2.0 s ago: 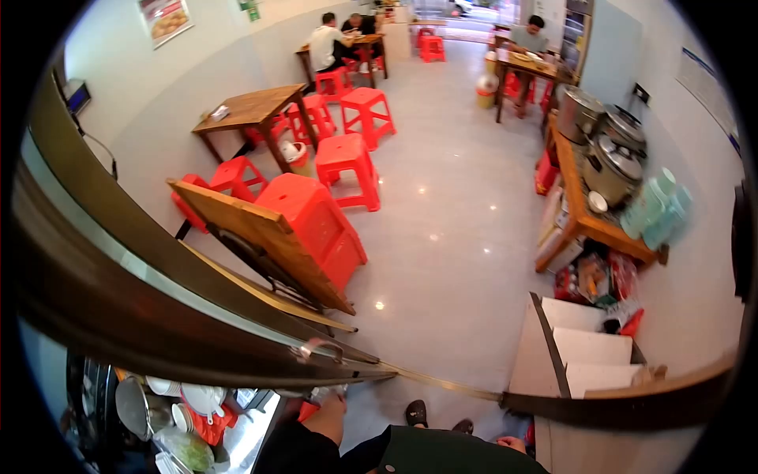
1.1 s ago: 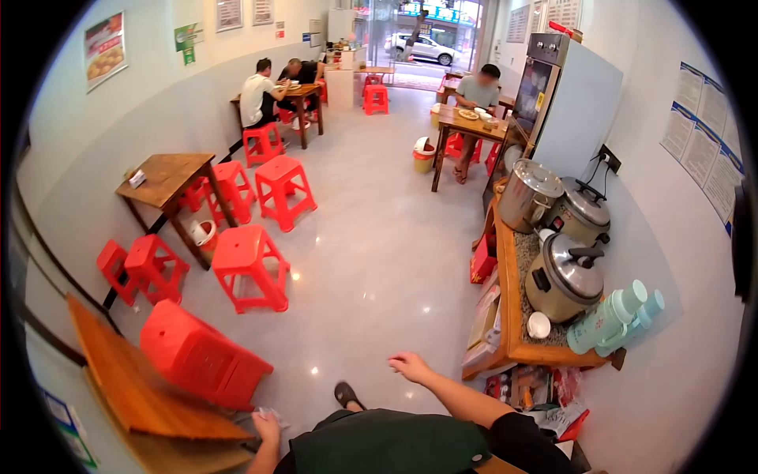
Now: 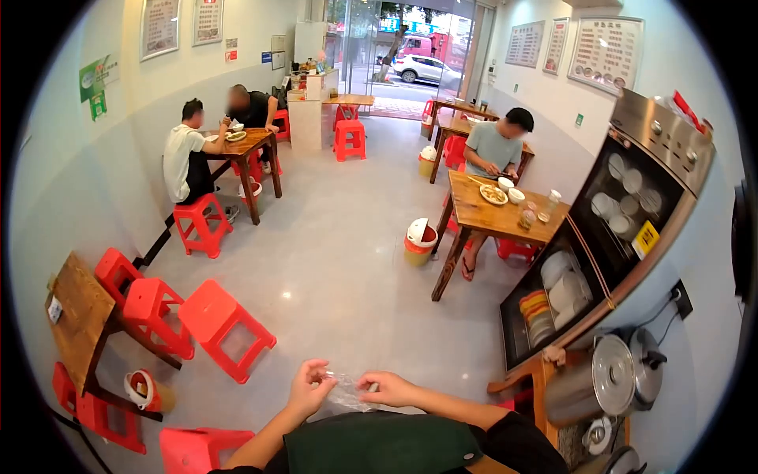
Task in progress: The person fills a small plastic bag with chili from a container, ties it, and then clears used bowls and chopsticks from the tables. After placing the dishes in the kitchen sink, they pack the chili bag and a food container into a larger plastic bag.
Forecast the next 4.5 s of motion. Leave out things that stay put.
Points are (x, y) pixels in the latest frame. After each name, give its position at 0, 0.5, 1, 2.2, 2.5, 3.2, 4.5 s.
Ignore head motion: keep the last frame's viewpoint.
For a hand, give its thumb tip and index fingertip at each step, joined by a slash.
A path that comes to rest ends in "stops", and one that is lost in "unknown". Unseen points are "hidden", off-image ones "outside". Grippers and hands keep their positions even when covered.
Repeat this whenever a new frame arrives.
small clear plastic bag: (347, 391) (354, 217) (366, 148) (399, 105) (402, 101) (425, 100) (440, 93)
left hand: (335, 381)/(328, 364) (348, 207)/(346, 202) (361, 152)/(357, 154) (393, 107)/(393, 107) (397, 100)/(396, 100) (422, 97)/(422, 98) (437, 90)/(436, 91)
right hand: (361, 394)/(357, 383) (357, 227)/(358, 230) (372, 144)/(372, 146) (405, 99)/(405, 100) (407, 102)/(406, 101) (437, 100)/(438, 99) (475, 108)/(475, 107)

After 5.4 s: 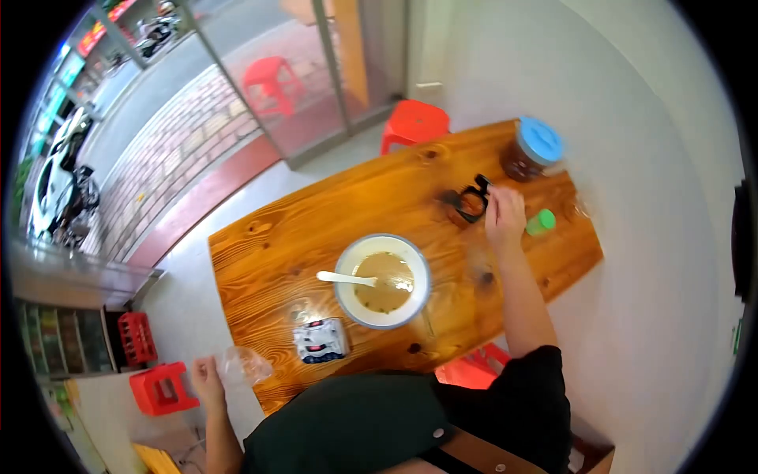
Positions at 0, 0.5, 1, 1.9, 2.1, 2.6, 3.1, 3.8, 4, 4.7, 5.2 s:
small clear plastic bag: (245, 366) (240, 366) (206, 392) (159, 364) (151, 330) (121, 256) (108, 197) (113, 142) (114, 148) (117, 160) (112, 196)
condiment jar with black flip lid: (468, 204) (467, 207) (448, 223) (390, 233) (390, 233) hidden hidden hidden hidden hidden hidden
left hand: (210, 358)/(212, 365) (206, 360)/(207, 367) (182, 388)/(185, 394) (141, 356)/(144, 359) (135, 329)/(138, 333) (144, 300)/(144, 308) (106, 190)/(106, 193) (106, 142)/(104, 144) (107, 155)/(106, 156) (110, 167)/(109, 170) (109, 200)/(110, 205)
right hand: (490, 198)/(490, 189) (474, 221)/(470, 204) (424, 240)/(425, 223) (75, 417)/(77, 421) (54, 340)/(55, 346) (90, 195)/(91, 191) (145, 146)/(146, 147) (121, 140)/(119, 143) (121, 140)/(119, 145) (124, 152)/(123, 158) (114, 187)/(115, 192)

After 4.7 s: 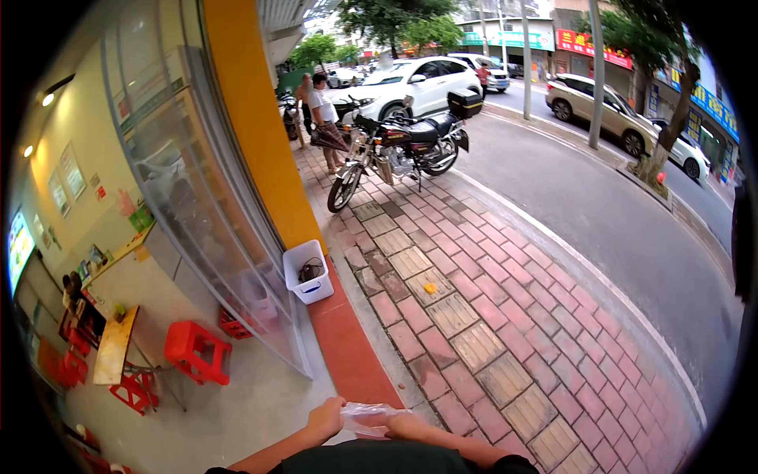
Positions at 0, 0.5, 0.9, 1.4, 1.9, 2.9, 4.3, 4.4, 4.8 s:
small clear plastic bag: (368, 419) (283, 440) (207, 450) (170, 442) (171, 450) (229, 390) (234, 397) stops
left hand: (343, 417)/(343, 407) (269, 442)/(266, 442) (199, 456)/(200, 461) (162, 452)/(163, 452) (170, 462)/(167, 462) (218, 401)/(214, 395) (227, 413)/(212, 395) (228, 414)/(213, 395) (230, 414)/(218, 397)
right hand: (387, 436)/(381, 424) (300, 444)/(297, 440) (213, 442)/(211, 440) (183, 435)/(175, 425) (167, 440)/(170, 440) (244, 383)/(237, 369) (257, 398)/(252, 390) (257, 398)/(250, 389) (260, 398)/(256, 396)

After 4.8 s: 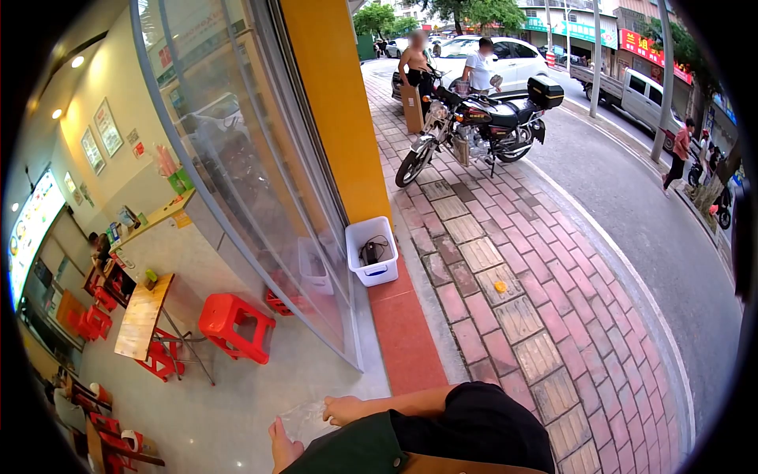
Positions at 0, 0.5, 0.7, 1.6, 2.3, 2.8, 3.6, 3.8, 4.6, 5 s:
small clear plastic bag: (306, 423) (311, 422) (312, 422) (318, 421) (310, 426) (265, 446) (180, 460) (161, 462) outside hidden
left hand: (295, 443)/(280, 422) (300, 441)/(285, 421) (303, 444)/(296, 424) (308, 441)/(302, 429) (297, 442)/(284, 425) (259, 461)/(247, 448) outside/(178, 472) outside outside unknown
right hand: (335, 424)/(328, 419) (338, 422)/(333, 414) (340, 422)/(341, 421) (344, 423)/(343, 413) (337, 425)/(327, 415) (278, 437)/(270, 434) (251, 390)/(249, 389) (162, 399)/(160, 399) (149, 426)/(152, 426) (122, 449)/(125, 450)

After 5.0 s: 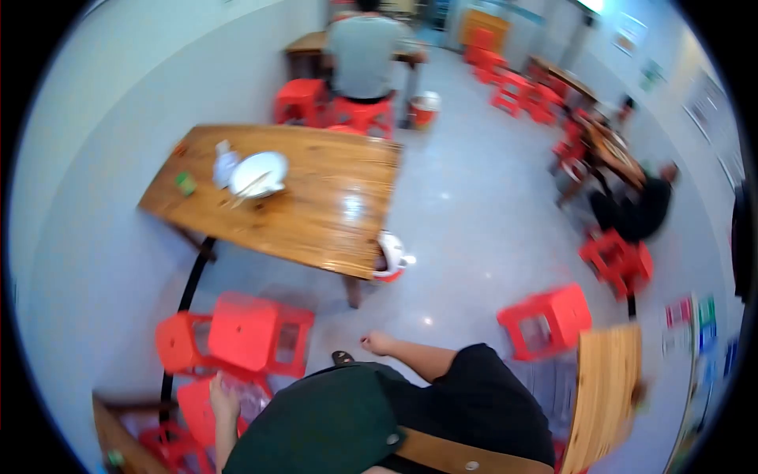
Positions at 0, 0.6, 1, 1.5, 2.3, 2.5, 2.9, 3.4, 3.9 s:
small clear plastic bag: (246, 397) (208, 352) (169, 312) (135, 286) (167, 161) (171, 161) (170, 149) (170, 154) (171, 156)
clear chili container lid: hidden (177, 145) (177, 145) (177, 145) (172, 139) (191, 146) stops
left hand: (233, 391)/(222, 375) (201, 344)/(192, 332) (163, 307)/(153, 296) (123, 282)/(126, 280) (157, 165)/(160, 162) (160, 161)/(164, 159) (159, 153)/(164, 151) (161, 158)/(165, 157) (162, 159)/(166, 157)
right hand: (365, 346)/(363, 344) (333, 316)/(331, 312) (245, 274)/(244, 271) (146, 199)/(146, 197) (174, 137)/(176, 135) (193, 143)/(196, 141) (184, 136)/(191, 135) (179, 139)/(180, 140) (174, 140)/(175, 139)

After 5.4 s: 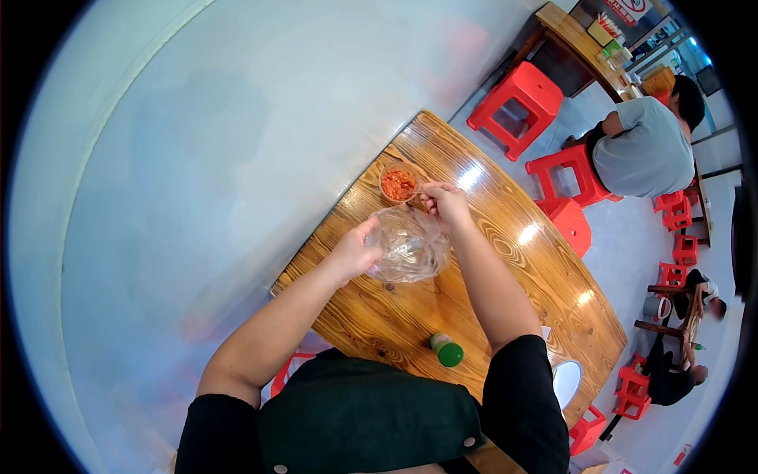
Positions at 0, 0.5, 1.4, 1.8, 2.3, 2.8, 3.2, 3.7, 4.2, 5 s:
small clear plastic bag: (406, 245) (405, 250) (411, 255) (408, 258) (411, 256) (411, 259) (414, 266) (412, 277) (413, 300) (414, 343)
clear chili container lid: (444, 229) (444, 229) (444, 229) (444, 229) (444, 229) (444, 229) (444, 229) (417, 169) (398, 187) (444, 272)
small clear plastic spoon: (411, 194) (417, 194) (412, 189) (412, 194) (415, 207) (411, 213) hidden hidden hidden hidden
left hand: (378, 254)/(374, 220) (381, 252)/(377, 219) (383, 266)/(379, 225) (378, 265)/(374, 226) (381, 263)/(378, 223) (381, 269)/(380, 227) (382, 284)/(384, 241) (375, 296)/(378, 257) unknown
right hand: (427, 188)/(426, 188) (440, 187)/(439, 186) (429, 188)/(429, 186) (428, 186)/(427, 187) (448, 204)/(446, 205) (441, 213)/(438, 213) (454, 196)/(459, 183) (426, 175)/(428, 173) (400, 183)/(403, 178) (441, 343)/(438, 348)

